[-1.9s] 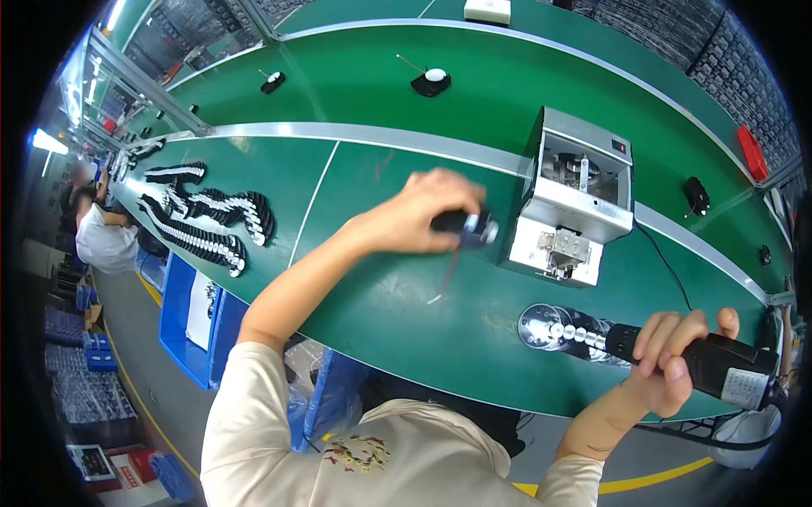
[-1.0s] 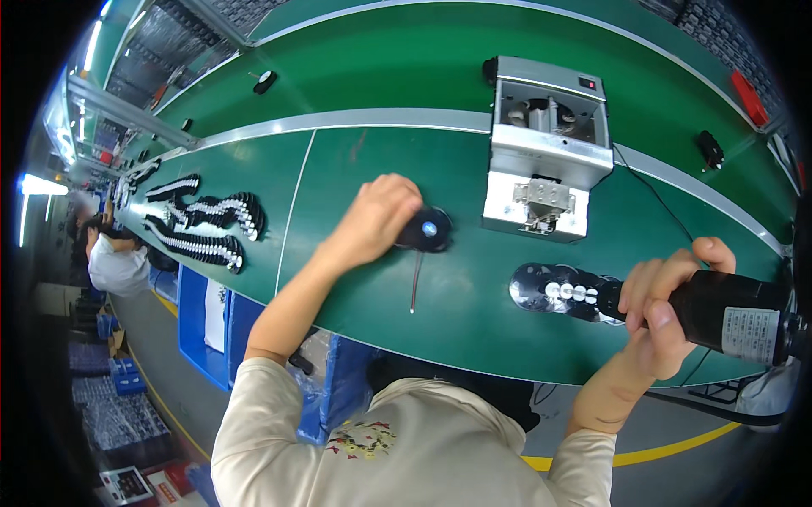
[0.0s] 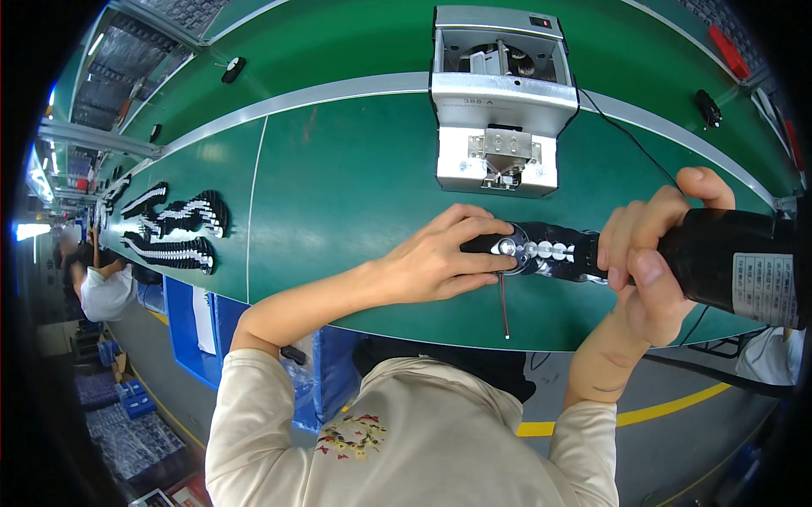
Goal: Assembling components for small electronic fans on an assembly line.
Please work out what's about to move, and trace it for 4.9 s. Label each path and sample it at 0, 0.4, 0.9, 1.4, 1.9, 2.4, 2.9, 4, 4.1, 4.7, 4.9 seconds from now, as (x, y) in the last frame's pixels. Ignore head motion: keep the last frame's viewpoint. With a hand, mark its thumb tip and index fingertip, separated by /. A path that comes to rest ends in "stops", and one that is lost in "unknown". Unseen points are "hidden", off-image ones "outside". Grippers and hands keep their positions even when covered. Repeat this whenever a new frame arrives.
black electric screwdriver: (704, 260) (706, 262) (651, 123) (584, 96) (565, 202) (560, 219) (607, 110) (542, 299) (542, 301) (700, 278) (713, 273)
black fan housing with wire: (492, 248) (499, 247) (482, 249) (484, 250) (490, 252) (489, 249) (491, 251) (504, 258) (503, 258) (374, 218) (305, 76)
left hand: (489, 280)/(510, 264) (499, 282)/(506, 269) (482, 283)/(488, 273) (485, 283)/(492, 273) (485, 287)/(495, 276) (484, 285)/(488, 274) (488, 282)/(492, 273) (484, 290)/(495, 283) (483, 291)/(494, 283) (383, 241)/(409, 211) (315, 105)/(320, 76)
right hand: (641, 248)/(685, 145) (660, 273)/(696, 146) (600, 102)/(612, 16) (547, 91)/(548, 19) (539, 210)/(556, 135) (499, 219)/(527, 175) (579, 91)/(592, 18) (517, 288)/(547, 247) (514, 289)/(544, 250) (680, 305)/(758, 193) (672, 271)/(747, 183)

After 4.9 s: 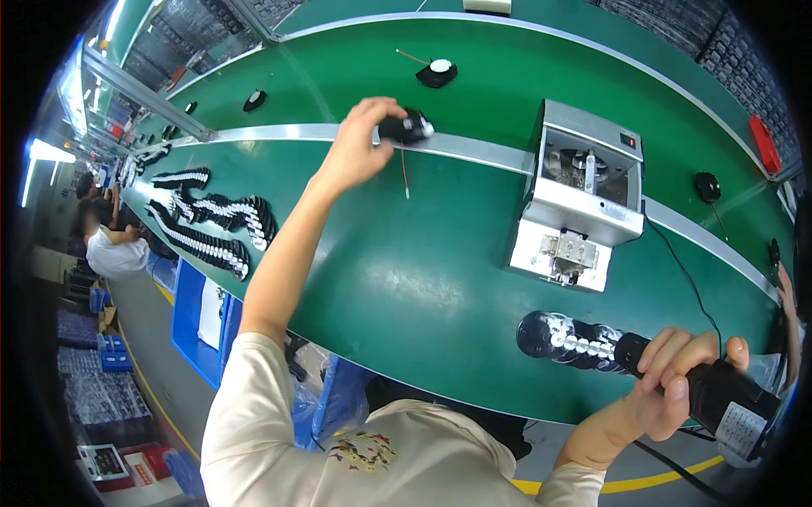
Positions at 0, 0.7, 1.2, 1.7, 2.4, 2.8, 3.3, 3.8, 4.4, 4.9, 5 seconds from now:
black electric screwdriver: (704, 387) (699, 374) (700, 340) (695, 332) (705, 328) (710, 290) (685, 224) (689, 365) (667, 374) (723, 298) (715, 254)
black fan housing with wire: (405, 127) (578, 86) stops
black fan housing with wire: (436, 72) (446, 129) (433, 259) (519, 333) (532, 328) (532, 328) (523, 324) (526, 332) stops
left hand: (390, 146)/(402, 118) (437, 111)/(434, 111) (415, 287)/(420, 273) (515, 358)/(532, 351) (524, 358)/(530, 350) (522, 355)/(532, 347) (506, 352)/(518, 344) (509, 355)/(524, 351) stops
right hand: (676, 382)/(747, 324) (676, 361)/(728, 312) (663, 351)/(714, 285) (646, 347)/(697, 280) (660, 338)/(709, 270) (667, 296)/(713, 231) (623, 227)/(656, 177) (618, 332)/(662, 274) (567, 323)/(607, 300) (634, 268)/(679, 202) (631, 239)/(668, 179)

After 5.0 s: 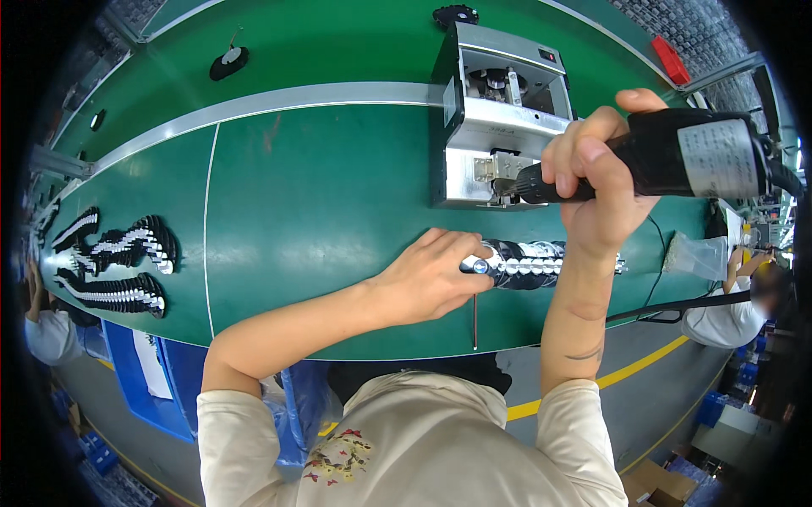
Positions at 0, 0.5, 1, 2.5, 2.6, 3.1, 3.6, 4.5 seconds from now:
black electric screwdriver: (647, 157) (630, 259) (617, 281) (689, 176) (691, 168) (680, 181) (682, 208) (682, 208)
black fan housing with wire: (228, 62) (228, 62) (228, 62) (340, 36) (318, 44) (317, 41) (242, 62) (440, 314)
right hand: (596, 147)/(623, 87) (585, 253)/(622, 180) (542, 275)/(584, 239) (610, 155)/(648, 125) (616, 160)/(651, 126) (595, 186)/(656, 125) (447, 386)/(463, 335) (613, 320)/(641, 302)

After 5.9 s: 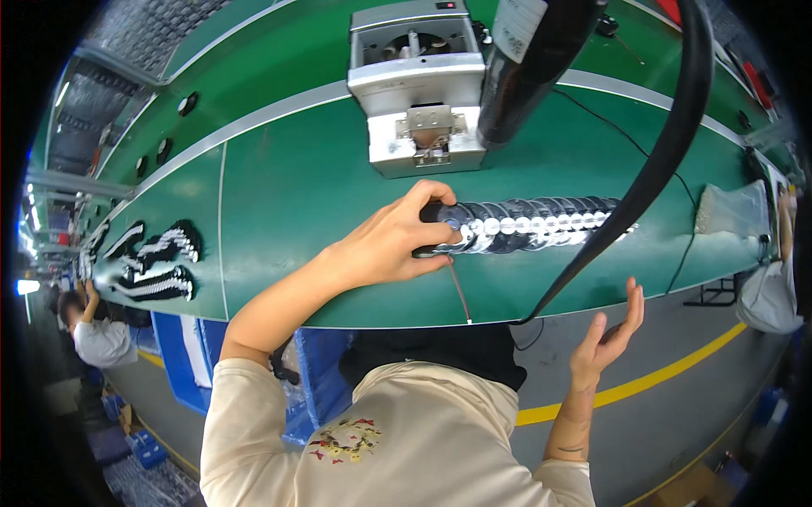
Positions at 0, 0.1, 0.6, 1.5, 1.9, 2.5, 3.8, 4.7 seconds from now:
black electric screwdriver: (527, 57) (527, 57) (527, 57) (609, 80) (576, 63) (601, 153) (594, 66) (596, 224)
left hand: (443, 265)/(456, 243) (445, 263)/(456, 243) (438, 261)/(441, 240) (437, 263)/(446, 244) (435, 266)/(443, 246) stops
right hand: (602, 315)/(635, 288) (591, 338)/(630, 309) (592, 275)/(652, 248) (534, 46)/(554, 2) (427, 22)/outside (443, 125)/(455, 55) (452, 31)/outside (449, 214)/(470, 143)

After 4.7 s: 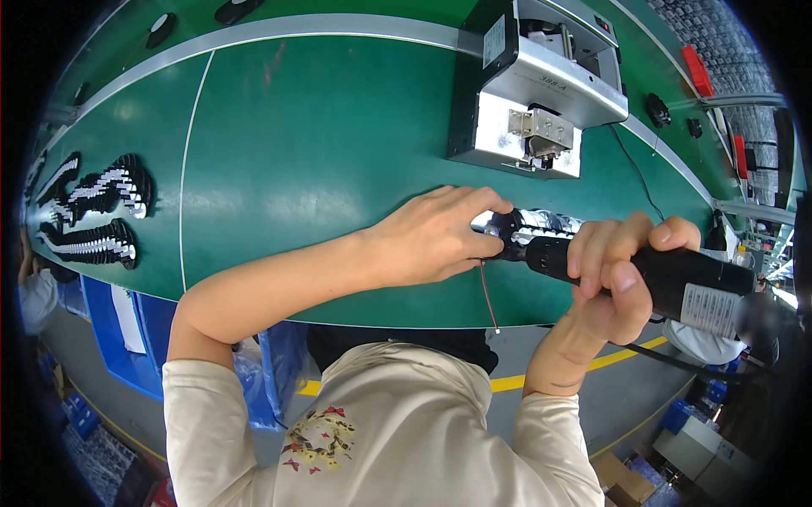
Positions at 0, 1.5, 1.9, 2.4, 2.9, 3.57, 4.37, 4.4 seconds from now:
black electric screwdriver: (653, 279) (694, 249) (718, 271) (712, 268) (704, 257) (710, 251) stops
black fan housing with wire: (492, 231) (641, 62) stops
black fan housing with wire: outside outside outside (324, 32) (285, 103) stops
black fan housing with wire: (237, 8) (237, 8) (327, 7) (283, 52) (220, 146) stops
black fan housing with wire: (161, 29) (161, 29) (161, 29) (161, 29) outside (560, 299) (585, 275) (584, 274)
left hand: (475, 263)/(490, 249) outside outside (324, 64)/(325, 31) (268, 6)/(247, 6) (413, 201)/(411, 196) (472, 259)/(502, 253) (473, 259)/(504, 254)
right hand: (623, 273)/(662, 222) (667, 239)/(698, 192) (694, 257)/(717, 218) (691, 258)/(715, 207) (687, 242)/(706, 195) (690, 239)/(710, 181) (678, 234)/(699, 176) (678, 234)/(699, 177)

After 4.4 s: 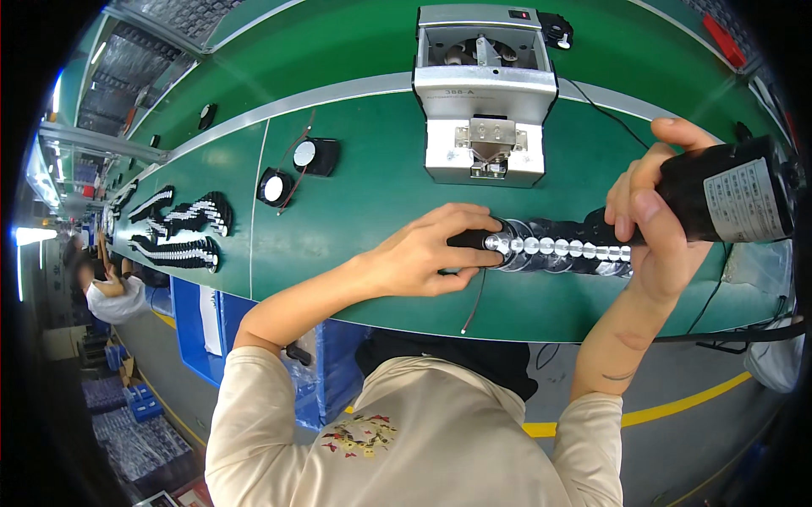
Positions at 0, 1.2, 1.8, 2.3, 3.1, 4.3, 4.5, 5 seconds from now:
black electric screwdriver: (698, 196) (577, 68) (645, 6) (573, 49) (548, 186) (568, 43) (555, 46) (590, 209)
black fan housing with wire: (477, 245) (456, 229) (455, 232) (454, 228) (451, 229) (460, 232) stops
right hand: (638, 189)/(653, 112) (532, 53)/outside outside (569, 24)/outside (534, 181)/(550, 111) (507, 51)/(518, 3) (495, 65)/(502, 21) (522, 212)/(553, 156)

